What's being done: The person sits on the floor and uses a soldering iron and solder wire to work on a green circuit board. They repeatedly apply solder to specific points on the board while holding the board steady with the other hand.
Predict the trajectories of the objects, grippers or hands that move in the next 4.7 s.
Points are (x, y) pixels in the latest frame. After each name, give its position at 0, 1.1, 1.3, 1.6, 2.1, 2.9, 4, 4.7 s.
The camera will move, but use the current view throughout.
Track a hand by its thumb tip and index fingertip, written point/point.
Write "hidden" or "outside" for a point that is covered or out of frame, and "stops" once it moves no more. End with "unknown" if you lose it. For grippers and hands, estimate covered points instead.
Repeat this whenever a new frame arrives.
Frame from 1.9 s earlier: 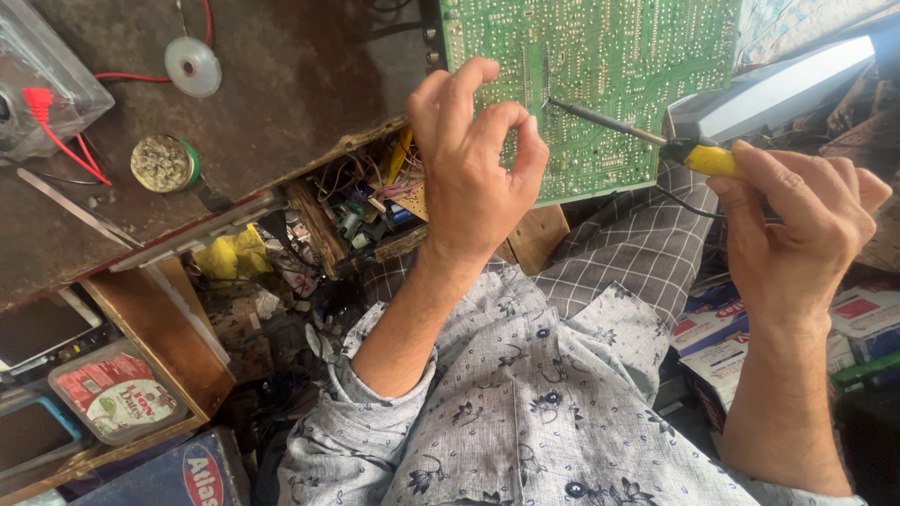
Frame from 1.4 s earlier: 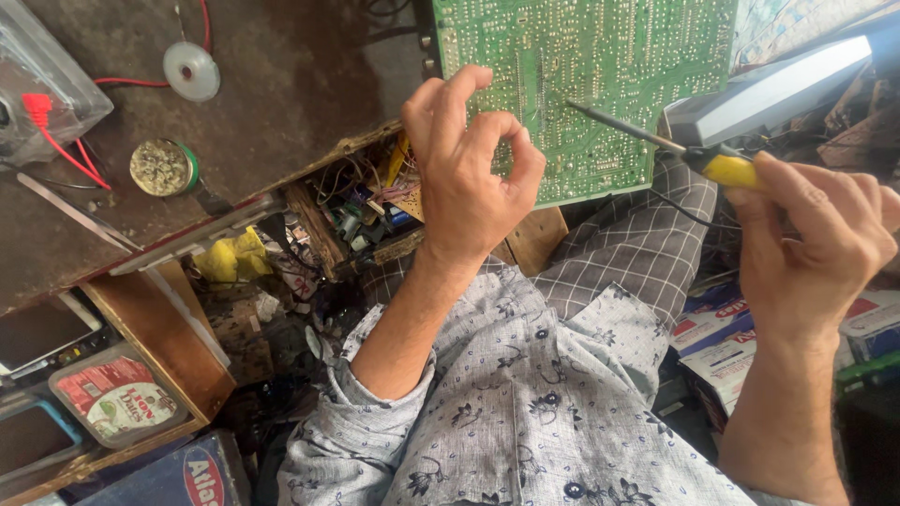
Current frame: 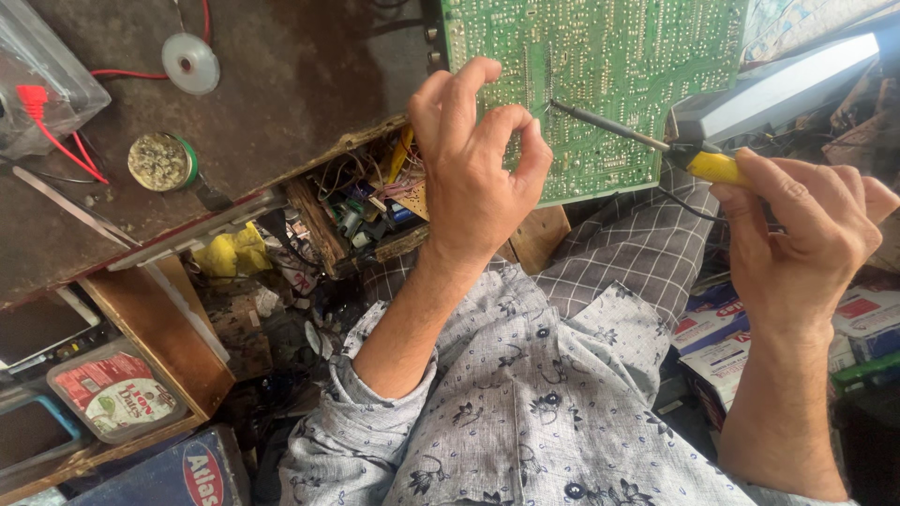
yellow-handled soldering iron: (696, 162) (719, 167) (708, 160) (704, 157) (718, 150) (670, 242) (646, 232) (671, 225)
short piece of solder wire: (544, 112) (539, 116) (543, 114) (543, 114) (543, 114) hidden (539, 136) hidden
left hand: (531, 127)/(524, 125) (525, 130)/(518, 130) (528, 130)/(519, 129) (529, 129)/(522, 126) (529, 130)/(520, 129) (520, 146)/(516, 149) stops
right hand: (735, 204)/(743, 175) (756, 210)/(773, 179) (750, 200)/(765, 170) (747, 196)/(758, 162) (758, 193)/(772, 159) (681, 262)/(702, 240) (656, 257)/(675, 230) (680, 247)/(700, 225)

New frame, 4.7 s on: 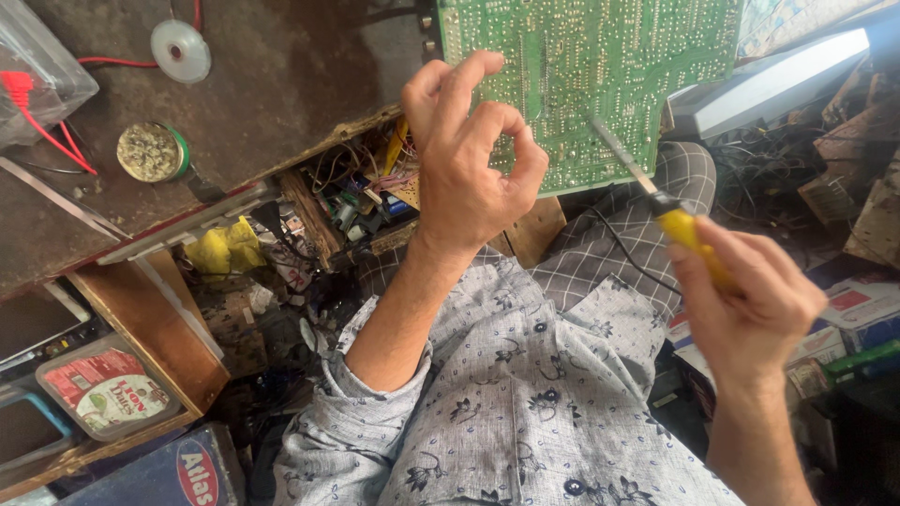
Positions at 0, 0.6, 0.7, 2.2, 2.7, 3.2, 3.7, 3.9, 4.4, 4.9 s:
yellow-handled soldering iron: (671, 218) (728, 179) (716, 180) (690, 175) (689, 177) (727, 168) (711, 161) (704, 160) stops
right hand: (679, 240)/(700, 217) (742, 217)/(772, 198) (731, 209)/(761, 193) (711, 208)/(729, 183) (713, 210)/(729, 185) (740, 209)/(763, 180) (745, 200)/(761, 169) stops

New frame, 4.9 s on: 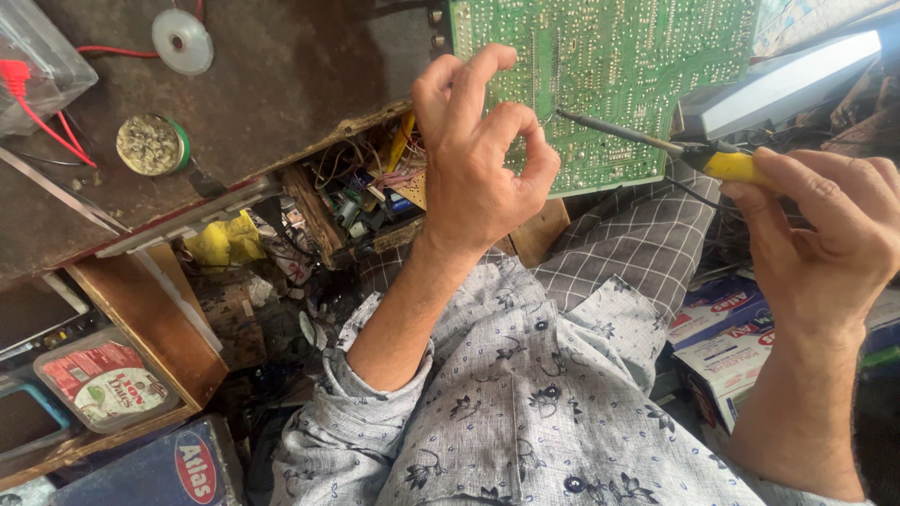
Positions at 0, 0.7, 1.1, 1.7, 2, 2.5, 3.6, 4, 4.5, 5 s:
yellow-handled soldering iron: (712, 163) (716, 164) (712, 166) (711, 163) (754, 158) (798, 163) (814, 159) (818, 128) (747, 110) (763, 115)
left hand: (529, 132)/(525, 137) (533, 131)/(529, 136) (533, 133)/(529, 138) (535, 130)/(530, 135) (531, 129)/(526, 132) (547, 132)/(538, 133) (571, 153)/(569, 157) (536, 75)/(523, 76) (535, 102)/(522, 104) (539, 101)/(523, 104)
right hand: (747, 204)/(765, 174) (751, 206)/(768, 177) (747, 207)/(765, 175) (744, 203)/(762, 172) (762, 200)/(799, 174) (765, 202)/(763, 190) (717, 195)/(762, 186) (826, 155)/(853, 126) (774, 148)/(802, 118) (786, 144)/(810, 121)

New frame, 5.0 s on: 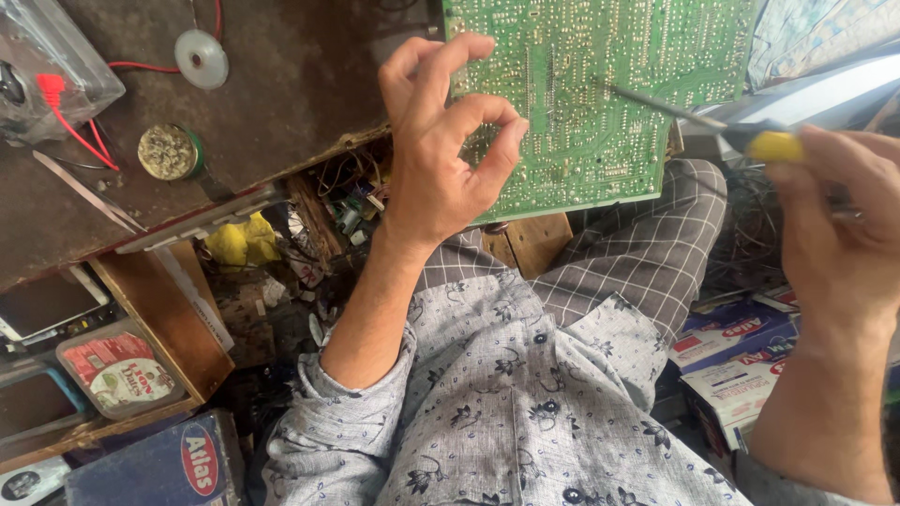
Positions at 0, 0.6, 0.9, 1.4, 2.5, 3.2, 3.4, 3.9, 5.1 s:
yellow-handled soldering iron: (755, 143) (708, 216) (715, 208) (698, 204) (798, 183) (725, 166) (721, 166) (783, 163) (658, 243)
short piece of solder wire: hidden (533, 104) (537, 92) (540, 123) (534, 126) (535, 125) (535, 125) (535, 127) (530, 131)
left hand: (523, 124)/(507, 127) (516, 117)/(502, 118) (523, 107)/(508, 106) (519, 132)/(509, 139) (517, 137)/(505, 142) (517, 136)/(507, 138) (518, 135)/(506, 140) (518, 137)/(507, 140) (514, 144)/(502, 145)
right hand: (779, 173)/(802, 152) (716, 230)/(747, 216) (726, 230)/(753, 216) (715, 229)/(737, 209) (809, 216)/(840, 188) (759, 196)/(775, 174) (757, 194)/(773, 169) (809, 197)/(832, 165) (674, 270)/(695, 235)

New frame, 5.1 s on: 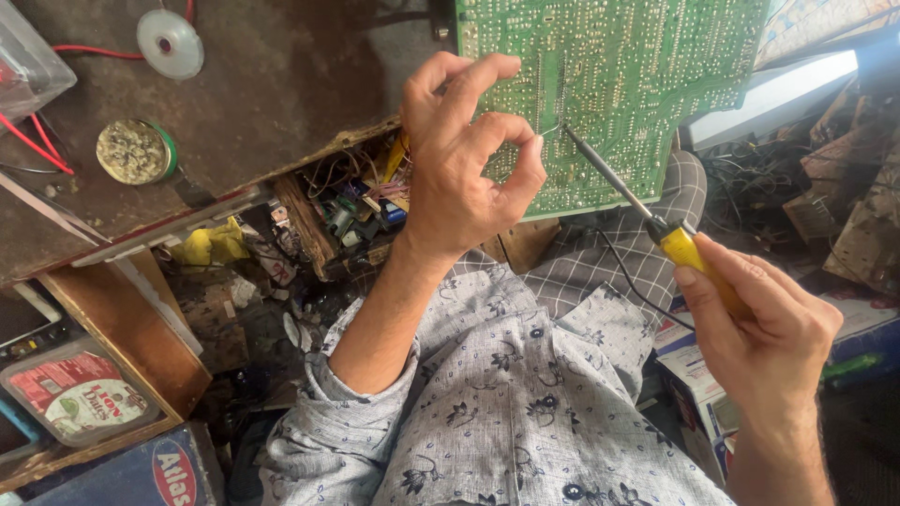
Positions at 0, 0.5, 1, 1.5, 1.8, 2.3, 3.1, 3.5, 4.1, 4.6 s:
yellow-handled soldering iron: (672, 240) (675, 235) (679, 232) (679, 231) (680, 232) (704, 230) (689, 229) (691, 226) (728, 217) (715, 214)
right hand: (688, 267)/(709, 233) (693, 263)/(710, 229) (697, 258)/(714, 222) (698, 257)/(712, 221) (699, 256)/(716, 220) (720, 254)/(736, 221) (709, 252)/(726, 218) (712, 252)/(727, 214) (760, 254)/(772, 217) (742, 241)/(755, 202)

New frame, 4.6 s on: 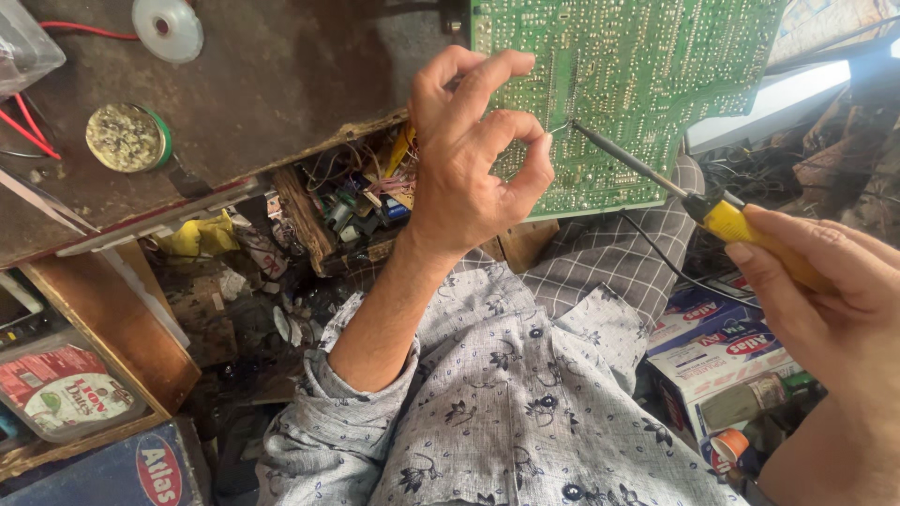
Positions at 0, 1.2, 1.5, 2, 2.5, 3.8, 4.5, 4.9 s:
yellow-handled soldering iron: (716, 216) (713, 217) (714, 214) (710, 214) (748, 215) (708, 217) stops
right hand: (742, 244)/(756, 206) (739, 245)/(748, 206) (739, 246)/(748, 207) (739, 244)/(746, 203) (769, 244)/(788, 218) (730, 242)/(743, 203) stops

